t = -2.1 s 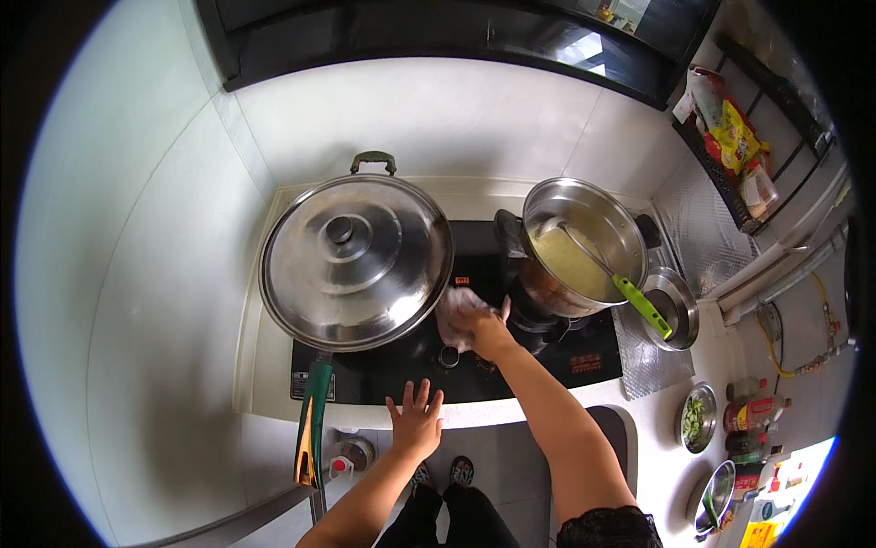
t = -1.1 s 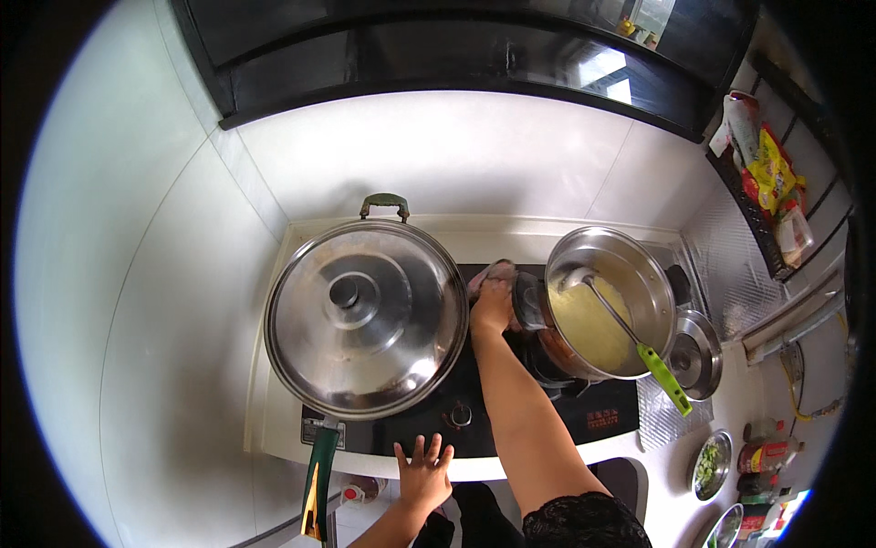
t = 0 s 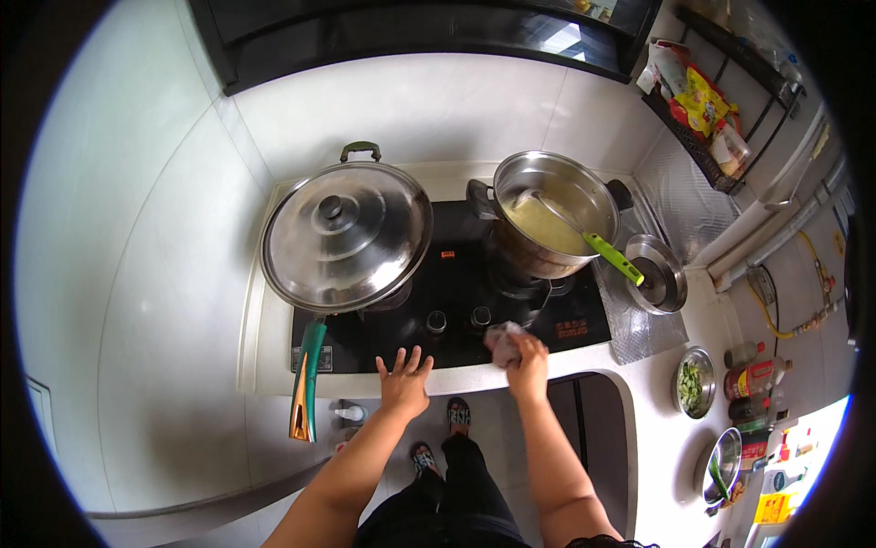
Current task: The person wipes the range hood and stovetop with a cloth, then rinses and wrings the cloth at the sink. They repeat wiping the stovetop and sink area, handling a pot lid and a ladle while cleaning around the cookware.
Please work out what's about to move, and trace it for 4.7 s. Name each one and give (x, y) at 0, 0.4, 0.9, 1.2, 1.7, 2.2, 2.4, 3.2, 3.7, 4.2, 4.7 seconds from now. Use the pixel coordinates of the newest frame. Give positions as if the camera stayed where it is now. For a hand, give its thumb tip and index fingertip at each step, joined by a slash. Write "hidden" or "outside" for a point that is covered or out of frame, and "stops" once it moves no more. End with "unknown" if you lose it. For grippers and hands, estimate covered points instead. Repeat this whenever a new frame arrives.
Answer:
pink and white cloth: (504, 341) (418, 365) (365, 351) (488, 360) (562, 311) (578, 283) (588, 248) (583, 255) (576, 272) (566, 334) (569, 341)
left hand: (420, 385)/(429, 359) (391, 403)/(394, 388) (363, 425)/(363, 411) (392, 416)/(395, 402) (513, 379)/(522, 356) (543, 357)/(536, 334) (541, 360)/(534, 337) (545, 354)/(538, 330) (532, 375)/(529, 355) (527, 387)/(529, 370) (520, 394)/(523, 377)
right hand: (510, 360)/(508, 337) (425, 386)/(411, 370) (367, 378)/(354, 366) (485, 390)/(472, 377) (562, 335)/(557, 317) (575, 303)/(572, 286) (585, 259)/(588, 244) (574, 269)/(572, 268) (570, 279)/(573, 266) (562, 349)/(551, 333) (568, 359)/(567, 334)

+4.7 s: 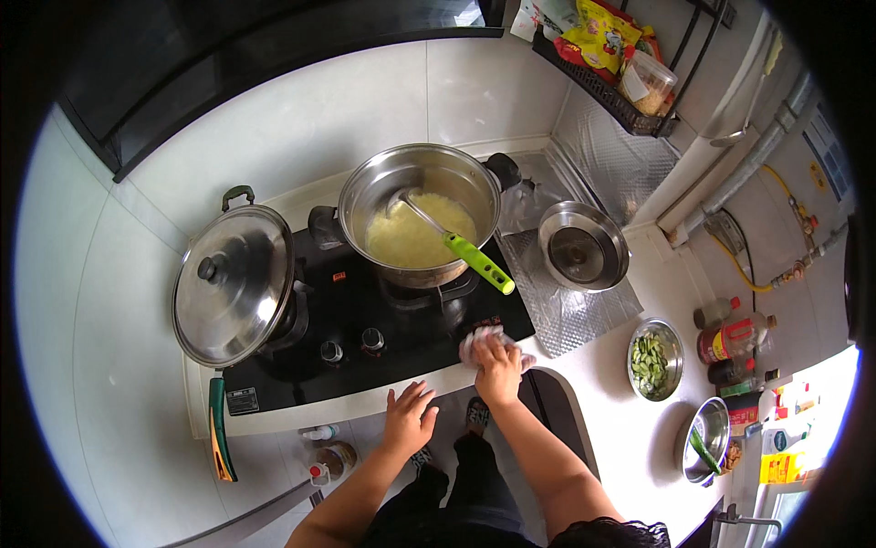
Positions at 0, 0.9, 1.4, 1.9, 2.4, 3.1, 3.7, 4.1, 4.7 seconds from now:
pink and white cloth: (486, 344) (408, 326) (406, 323) (514, 319) (484, 351) (522, 348) (424, 364) (508, 362) (442, 389)
left hand: (435, 411)/(433, 393) (407, 418)/(409, 407) (394, 418)/(395, 407) (365, 425)/(363, 414) (376, 419)/(376, 409) (385, 423)/(387, 412) (355, 414)/(347, 398) (375, 421)/(386, 420) (404, 403)/(421, 398)
right hand: (489, 362)/(481, 337) (413, 343)/(400, 321) (413, 340)/(402, 322) (523, 338)/(514, 319) (495, 361)/(494, 343) (517, 361)/(520, 341) (431, 379)/(432, 360) (496, 378)/(493, 363) (447, 406)/(444, 386)

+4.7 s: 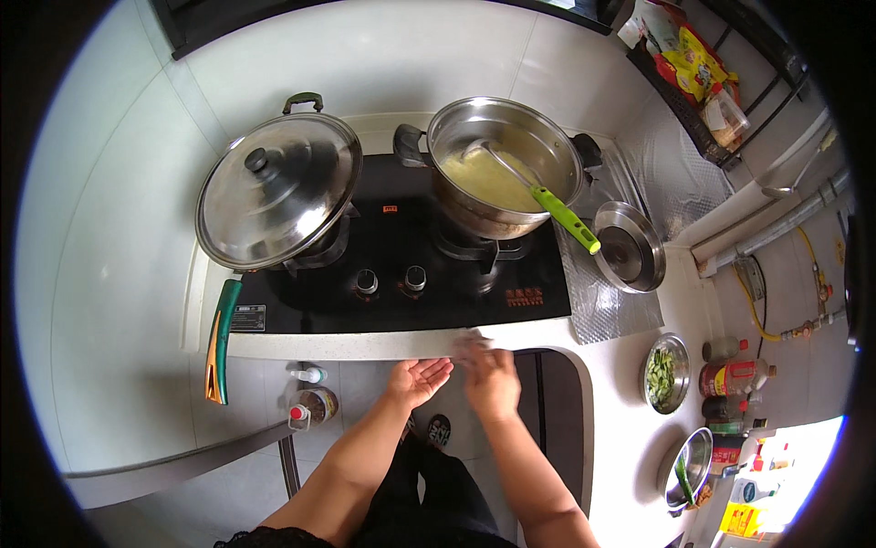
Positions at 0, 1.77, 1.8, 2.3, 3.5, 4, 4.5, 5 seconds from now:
pink and white cloth: (472, 347) (309, 316) (304, 316) (253, 345) (365, 357) (456, 368) outside outside
left hand: (418, 356)/(437, 355) (298, 365)/(315, 364) (293, 365)/(310, 364) (266, 365)/(280, 364) (344, 356)/(361, 357) (401, 364)/(422, 369) outside outside
right hand: (473, 365)/(476, 344) (323, 327)/(318, 310) (315, 333)/(308, 316) (267, 364)/(257, 352) (372, 372)/(373, 354) (458, 384)/(460, 366) outside outside

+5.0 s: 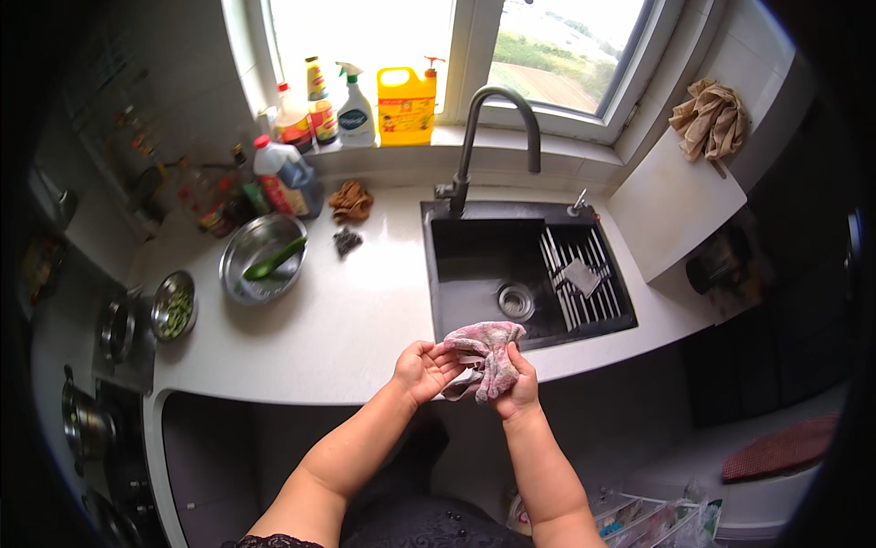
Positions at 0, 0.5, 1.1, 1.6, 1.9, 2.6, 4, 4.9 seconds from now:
pink and white cloth: (483, 358) (497, 272) (505, 281) (495, 286) (495, 275) (510, 296) (494, 289) (499, 284)
left hand: (431, 345)/(453, 345) (442, 227)/(434, 202) (503, 279)/(507, 293) (496, 268)/(493, 268) (502, 264)/(506, 259) (490, 271)/(498, 281) (475, 261)/(467, 274) (470, 271)/(484, 277)
right hand: (511, 343)/(485, 336) (507, 261)/(500, 258) (508, 276)/(503, 277) (506, 293)/(511, 284) (506, 277)/(497, 262) (516, 268)/(504, 277) (504, 280)/(496, 285) (518, 267)/(503, 274)

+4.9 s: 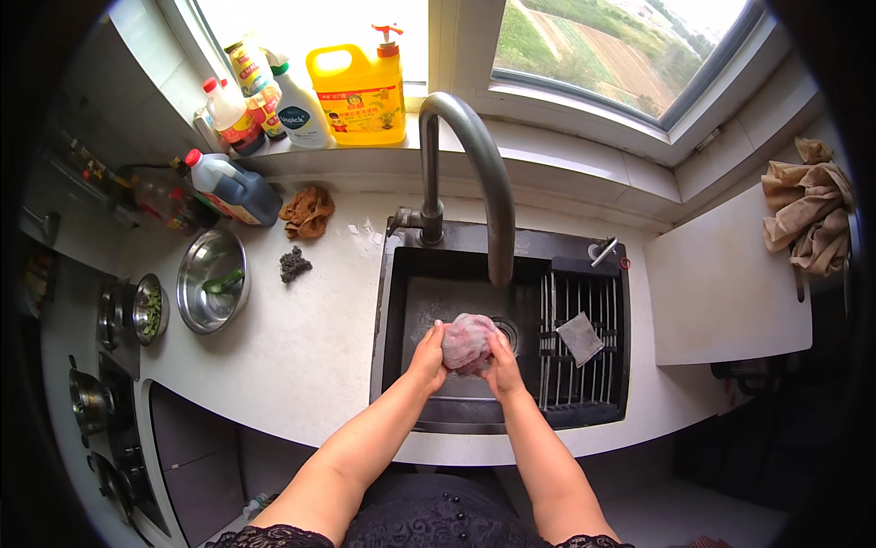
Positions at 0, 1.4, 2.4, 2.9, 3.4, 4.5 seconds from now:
pink and white cloth: (467, 342) (464, 342) (427, 320) (369, 287) (380, 130) (394, 98)
left hand: (435, 319)/(455, 325) (467, 327)/(462, 346) (389, 298)/(396, 290) (338, 286)/(374, 256) (366, 108)/(384, 89) (373, 70)/(398, 58)
right hand: (493, 332)/(476, 329) (474, 324)/(475, 335) (455, 324)/(463, 301) (386, 273)/(387, 244) (417, 27)/(405, 21) (425, 14)/outside

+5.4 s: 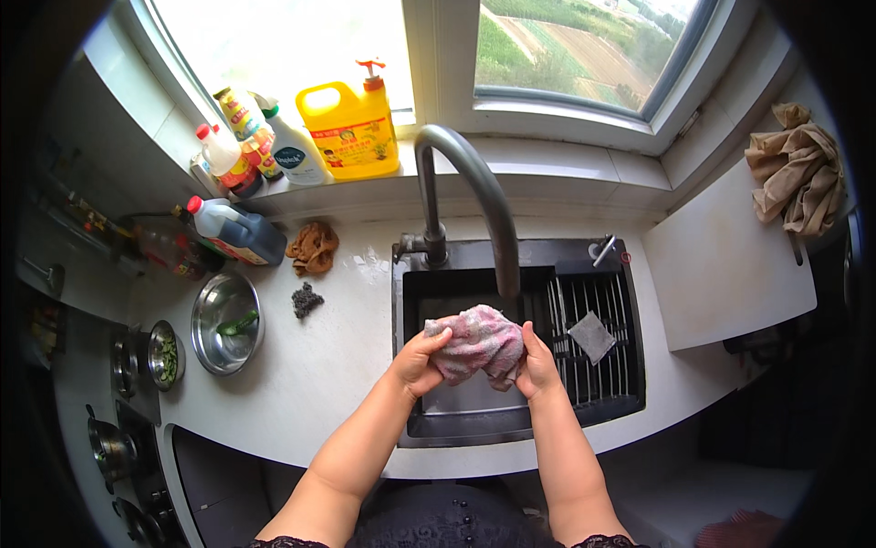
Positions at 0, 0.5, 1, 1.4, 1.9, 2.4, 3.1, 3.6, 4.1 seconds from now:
pink and white cloth: (478, 345) (484, 354) (465, 378) (475, 388) (472, 379) (469, 375) (470, 384) (487, 389) (468, 388)
left hand: (450, 326)/(472, 317) (453, 332)/(474, 331) (450, 352)/(466, 364) (461, 351)/(469, 367) (459, 348)/(467, 362) (428, 348)/(468, 345) (464, 362)/(474, 371) (474, 357)/(488, 366) (471, 359)/(476, 371)
right hand: (525, 323)/(498, 326) (520, 352)/(507, 333) (472, 376)/(477, 374) (477, 369)/(485, 376) (469, 376)/(473, 379) (511, 359)/(474, 380) (474, 387)/(484, 390) (490, 367)/(497, 374) (473, 393)/(480, 384)

